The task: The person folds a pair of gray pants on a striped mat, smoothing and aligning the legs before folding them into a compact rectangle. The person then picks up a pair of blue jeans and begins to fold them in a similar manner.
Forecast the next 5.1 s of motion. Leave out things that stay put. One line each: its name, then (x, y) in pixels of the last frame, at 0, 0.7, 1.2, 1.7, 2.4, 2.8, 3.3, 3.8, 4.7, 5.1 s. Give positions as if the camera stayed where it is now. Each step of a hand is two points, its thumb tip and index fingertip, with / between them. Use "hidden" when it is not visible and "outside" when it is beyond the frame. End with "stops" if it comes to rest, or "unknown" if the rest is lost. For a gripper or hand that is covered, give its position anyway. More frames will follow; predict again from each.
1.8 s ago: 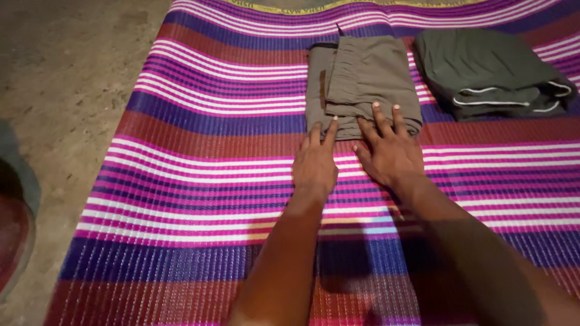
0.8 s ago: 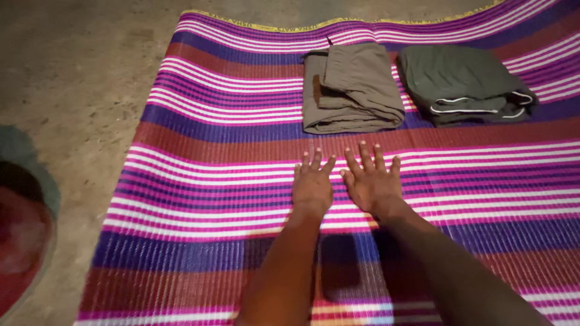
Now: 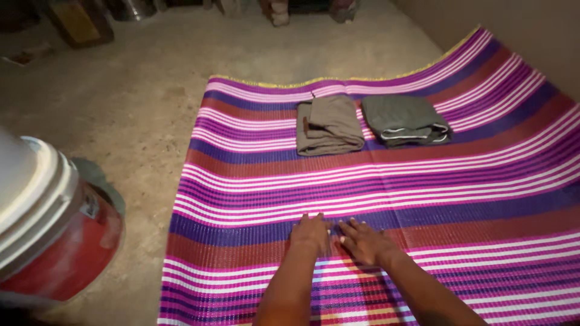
blue jeans: hidden outside outside outside outside outside (546, 323) (533, 293) (372, 253) (313, 266)
bundle of beige and gray-green clothes: hidden hidden outside outside outside outside outside outside outside (455, 298)
left hand: (326, 241)/(332, 224) (336, 241)/(344, 236) (395, 246)/(390, 244) (492, 256)/(482, 252) (520, 288)/(505, 280) (511, 316)/(498, 272) (485, 241)/(484, 229) (460, 205)/(459, 195) (294, 158)/(293, 150) (218, 159)/(218, 149)
right hand: (341, 238)/(343, 220) (357, 231)/(356, 213) (423, 249)/(422, 231) outside/(558, 284) outside (556, 315)/(549, 308) (518, 252)/(515, 243) (504, 257)/(513, 222) (447, 277)/(438, 260) (363, 252)/(359, 215)

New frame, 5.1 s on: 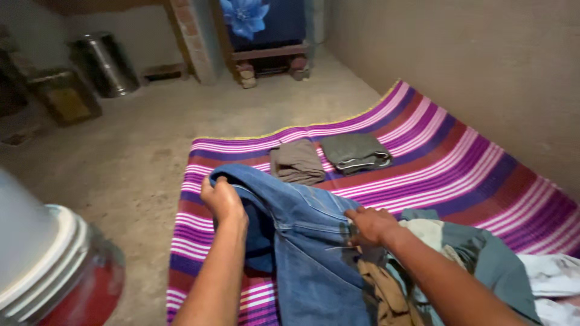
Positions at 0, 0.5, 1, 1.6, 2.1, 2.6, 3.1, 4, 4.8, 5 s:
blue jeans: (304, 249) (278, 257) (243, 246) (287, 241) stops
bundle of beige and gray-green clothes: (440, 267) (440, 267) (440, 267) (440, 267) (403, 267) (411, 268) (429, 253) outside outside outside
left hand: (224, 176)/(224, 169) (200, 197)/(189, 188) (229, 190)/(200, 173) (275, 204)/(256, 186) (345, 223)/(325, 217) (362, 239)/(335, 253) (391, 208)/(401, 225) (516, 221)/(442, 196) (445, 246)/(440, 246) (418, 234)/(413, 242)
right hand: (351, 243)/(346, 213) (299, 209)/(301, 209) (251, 172)/(242, 169) (290, 200)/(290, 191) (406, 231)/(411, 209) (418, 250)/(444, 237) (392, 264)/(408, 233) outside (558, 242)/(573, 198) (476, 256)/(472, 229)

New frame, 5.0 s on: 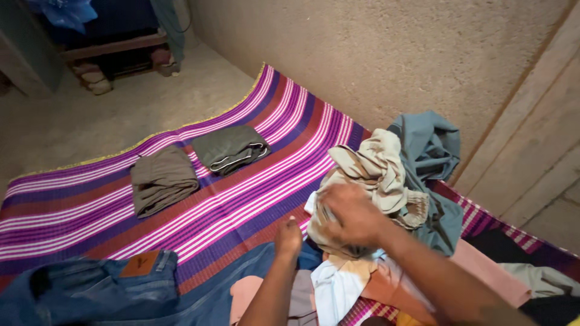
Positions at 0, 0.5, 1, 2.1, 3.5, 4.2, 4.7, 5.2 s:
blue jeans: (127, 294) (127, 294) (127, 294) (127, 294) outside outside outside outside
pink garment: (426, 285) (424, 287) (379, 246) (441, 264) hidden hidden hidden hidden
white garment: (337, 285) (355, 275) (374, 231) (317, 225) stops
left hand: (293, 217)/(293, 223) (279, 206)/(281, 219) (322, 197)/(316, 196) (389, 224)/(378, 211) outside/(52, 304) (91, 321)/(87, 318) (145, 306)/(135, 304) (119, 263)/(106, 253)
right hand: (326, 229)/(321, 203) (320, 291)/(307, 281) (377, 187)/(364, 181) (451, 200)/(448, 192) (164, 298)/(167, 290) (113, 280)/(132, 287) (144, 274)/(137, 275) (159, 259)/(142, 248)

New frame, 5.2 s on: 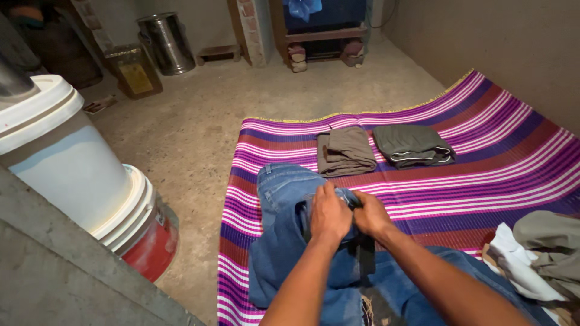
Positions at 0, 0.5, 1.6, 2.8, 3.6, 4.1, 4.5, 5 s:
blue jeans: (304, 245) (324, 239) (355, 239) (353, 245) (364, 266) (362, 267) (354, 268) (345, 268)
left hand: (341, 197)/(332, 186) (336, 188)/(314, 193) (330, 201)/(335, 190) (309, 183)/(304, 163) (338, 241)/(286, 206) (338, 268)/(283, 238) (323, 265)/(272, 259) (301, 266)/(286, 272)
right hand: (356, 209)/(345, 195) (376, 202)/(363, 188) (360, 230)/(353, 233) (379, 224)/(373, 213) (420, 205)/(433, 202) (425, 242)/(447, 252) (417, 251)/(432, 270) (397, 264)/(402, 268)

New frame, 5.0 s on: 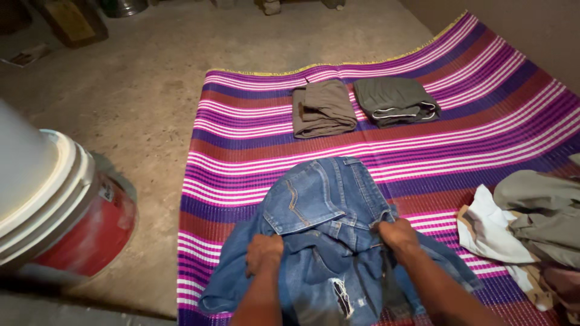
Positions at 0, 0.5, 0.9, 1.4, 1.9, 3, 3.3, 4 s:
blue jeans: (322, 235) (312, 196) (284, 90) (288, 148) (294, 163) (302, 173) (304, 184) (306, 187)
left hand: (275, 235)/(260, 242) (279, 185)/(278, 187) (285, 152)/(234, 129) (277, 158)/(263, 163) (308, 195)/(303, 177) (332, 197)/(325, 202) (302, 229)/(296, 243) (339, 242)/(331, 228)
right hand: (375, 228)/(380, 230) (350, 187)/(349, 184) (368, 126)/(358, 111) (373, 186)/(347, 187) (382, 216)/(360, 218) (362, 242)/(348, 242) (368, 257)/(359, 260) (374, 237)/(368, 231)

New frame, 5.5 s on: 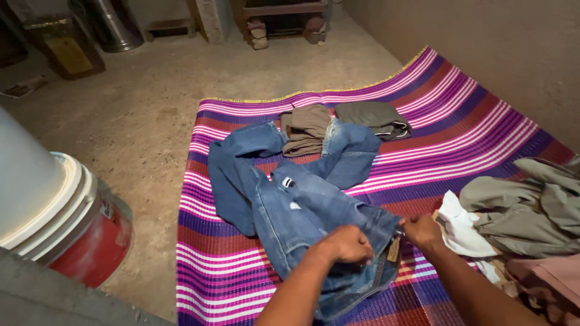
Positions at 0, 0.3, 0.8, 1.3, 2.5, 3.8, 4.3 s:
blue jeans: (304, 208) (308, 205) (305, 211) (302, 203) (289, 190) (304, 200) (311, 208)
left hand: (371, 257)/(369, 258) (338, 230)/(335, 224) (292, 244)/(262, 245) (309, 235)/(275, 220) (284, 194)/(287, 189) (302, 206)/(306, 203) (300, 218)/(302, 208)
right hand: (403, 222)/(401, 225) (389, 231)/(384, 225) (377, 237)/(401, 234) (379, 224)/(381, 240) (317, 227)/(316, 185) (387, 238)/(381, 234) (403, 229)/(400, 227)

